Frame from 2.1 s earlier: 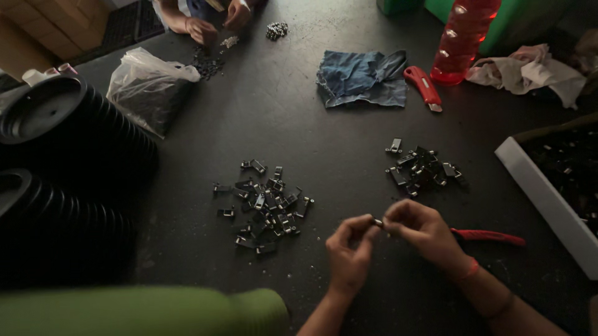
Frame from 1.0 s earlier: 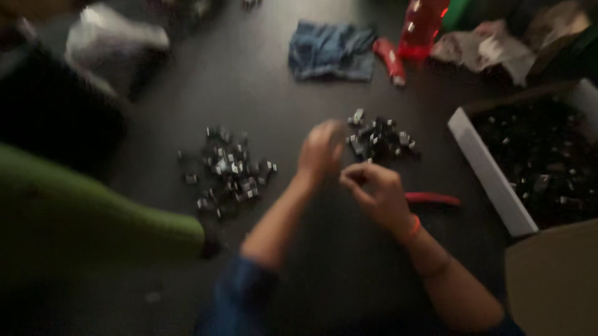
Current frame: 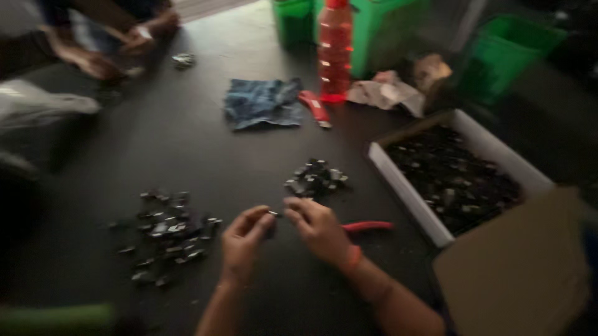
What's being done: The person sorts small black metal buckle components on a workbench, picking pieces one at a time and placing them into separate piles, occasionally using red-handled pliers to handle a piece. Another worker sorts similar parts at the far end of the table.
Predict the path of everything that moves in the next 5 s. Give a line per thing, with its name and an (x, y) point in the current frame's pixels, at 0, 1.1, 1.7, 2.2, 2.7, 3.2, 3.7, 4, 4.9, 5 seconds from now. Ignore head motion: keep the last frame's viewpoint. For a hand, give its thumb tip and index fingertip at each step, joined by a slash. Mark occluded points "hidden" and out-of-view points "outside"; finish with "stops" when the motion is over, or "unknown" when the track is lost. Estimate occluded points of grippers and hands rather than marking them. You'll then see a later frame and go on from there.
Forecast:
red-handled pliers: (357, 227) (357, 227) (357, 227) (356, 247) (344, 271) (347, 269) (339, 271) (337, 270) stops
small black metal buckle piece: (272, 217) hidden (286, 235) (288, 249) (295, 255) (291, 254) stops
left hand: (268, 217)/(269, 209) (256, 236)/(261, 224) (289, 242)/(290, 232) (302, 246)/(304, 238) (311, 252)/(315, 250) (309, 250)/(313, 249) (308, 251)/(312, 251) (306, 249)/(309, 247) stops
right hand: (289, 213)/(286, 209) (311, 266)/(315, 274) (299, 238)/(294, 246) (369, 269)/(356, 228) (344, 276)/(332, 241) (343, 273)/(334, 241) (335, 277)/(327, 239) (331, 279)/(324, 236) (330, 277)/(323, 241) (335, 275)/(324, 241)

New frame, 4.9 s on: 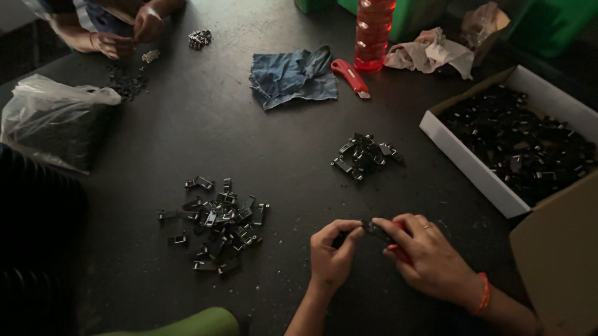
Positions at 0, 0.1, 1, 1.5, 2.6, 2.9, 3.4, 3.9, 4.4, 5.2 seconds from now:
red-handled pliers: (394, 246) (395, 248) (423, 199) stops
small black metal buckle piece: (346, 235) (346, 235) (348, 215) (326, 234) (334, 215) (336, 216) (335, 216) (346, 217) hidden hidden
small black metal buckle piece: hidden hidden hidden hidden (343, 166) (343, 166) (343, 166) (343, 166) (343, 166) (333, 198)
left hand: (359, 229)/(361, 226) (359, 229)/(361, 226) (346, 218)/(352, 215) (318, 216)/(318, 200) (329, 215)/(324, 201) (330, 217)/(328, 205) (330, 219)/(330, 208) (342, 222)/(338, 209) (265, 206)/(258, 199) (332, 207)/(326, 193)
right hand: (387, 254)/(377, 219) (391, 252)/(377, 218) (362, 222)/(354, 212) (353, 222)/(350, 215) (354, 214)/(346, 210) (350, 215)/(343, 210) (351, 215)/(345, 212) (358, 215)/(353, 213) (370, 181)/(364, 176) (360, 191)/(353, 187)

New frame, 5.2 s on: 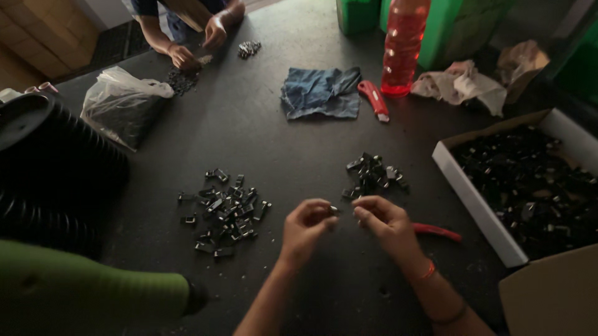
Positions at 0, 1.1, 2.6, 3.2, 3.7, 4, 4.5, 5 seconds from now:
red-handled pliers: (426, 229) (426, 229) (389, 271) (392, 267) (410, 222) stops
small black metal buckle piece: (331, 210) (338, 234) (343, 253) (344, 251) (343, 242) (309, 239) (322, 232) (324, 225)
left hand: (333, 220)/(330, 206) (327, 232)/(334, 229) (356, 255)/(358, 252) (354, 250)/(358, 247) (346, 242)/(353, 242) (308, 224)/(314, 208) (324, 230)/(324, 221) (325, 232)/(326, 218)
right hand: (360, 209)/(355, 204) (351, 240)/(343, 245) (382, 281)/(375, 242) (391, 274)/(382, 241) (357, 248)/(352, 239) (335, 235)/(332, 227) (340, 244)/(334, 239) (350, 232)/(343, 228)

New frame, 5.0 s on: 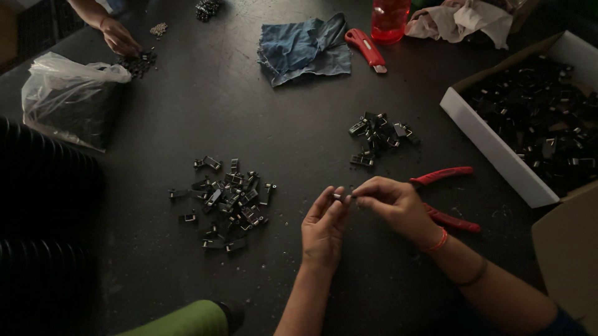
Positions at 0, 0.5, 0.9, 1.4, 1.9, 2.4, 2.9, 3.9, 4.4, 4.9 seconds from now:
small black metal buckle piece: (339, 198) (348, 204) (353, 204) hidden hidden hidden hidden hidden hidden hidden
small black metal buckle piece: (362, 161) (362, 161) (362, 161) (360, 161) (357, 196) (358, 205) (359, 202) (349, 196) hidden hidden
left hand: (337, 203)/(334, 188) (340, 204)/(339, 193) (349, 211)/(350, 202) (302, 199)/(274, 181) (353, 209)/(341, 188) (362, 216)/(353, 197) (360, 210)/(352, 194) (343, 205)/(341, 190) (343, 201)/(342, 188) (310, 195)/(313, 184)
right hand: (363, 199)/(355, 196) (362, 203)/(356, 197) (366, 204)/(361, 199) (370, 177)/(365, 163) (369, 195)/(357, 186) (364, 206)/(365, 197) (368, 195)/(360, 184) (360, 204)/(355, 198) (355, 223)/(354, 222) (370, 191)/(368, 204)

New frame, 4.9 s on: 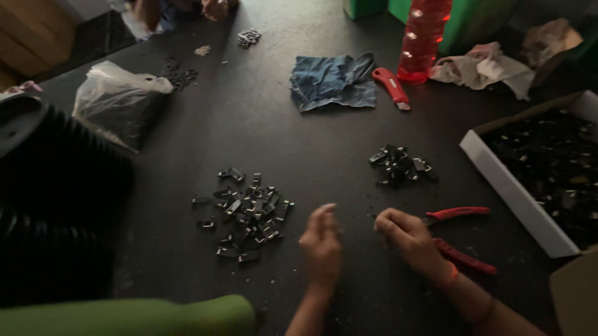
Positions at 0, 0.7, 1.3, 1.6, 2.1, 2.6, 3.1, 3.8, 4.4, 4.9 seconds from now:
red-handled pliers: (445, 216) (439, 234) (413, 256) (416, 265) (416, 274) (437, 220) (446, 209) stops
small black metal buckle piece: hidden hidden (357, 242) (362, 248) (364, 251) (361, 243) (355, 242) (345, 238) (348, 229) (351, 223)
left hand: (324, 217)/(328, 206) (361, 233)/(366, 228) (366, 239)/(370, 235) (372, 245)/(375, 245) (373, 246)/(375, 246) (367, 240)/(373, 237) (354, 232)/(361, 226) (334, 225)/(350, 210) (336, 229)/(345, 212) (348, 224)/(349, 219)
right hand: (384, 221)/(381, 233) (436, 262)/(430, 209) (403, 264)/(388, 226) (404, 275)/(393, 232) (410, 278)/(395, 243) (410, 236)/(411, 209) (368, 237)/(366, 230) (355, 256)/(350, 249) (360, 264)/(354, 256) (380, 220)/(377, 212)

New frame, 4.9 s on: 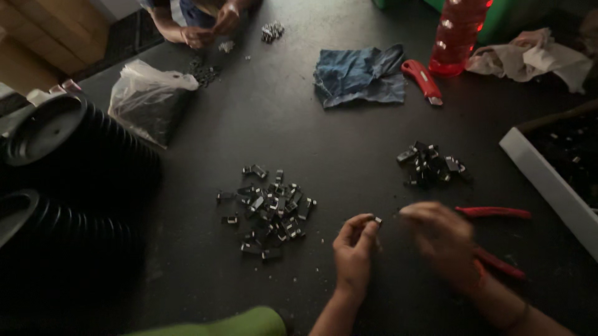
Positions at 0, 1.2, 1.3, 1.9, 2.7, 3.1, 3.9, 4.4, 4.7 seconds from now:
small black metal buckle piece: (376, 223) (382, 223) (383, 222) (391, 227) hidden hidden hidden hidden hidden
small black metal buckle piece: hidden hidden hidden hidden hidden hidden (408, 147) (405, 188) (388, 218)
left hand: (373, 224)/(374, 219) (379, 234)/(374, 212) (380, 235)/(377, 213) (387, 238)/(387, 218) (308, 213)/(296, 201) (340, 218)/(336, 208) (403, 152)/(407, 147) (395, 200)/(395, 185) (385, 225)/(385, 209)
right hand: (408, 222)/(404, 213) (402, 225)/(396, 217) (404, 225)/(397, 218) (409, 227)/(401, 225) (413, 196)/(412, 189) (435, 184)/(426, 184) (467, 177)/(428, 188) (422, 189)/(412, 185) (398, 219)/(395, 220)

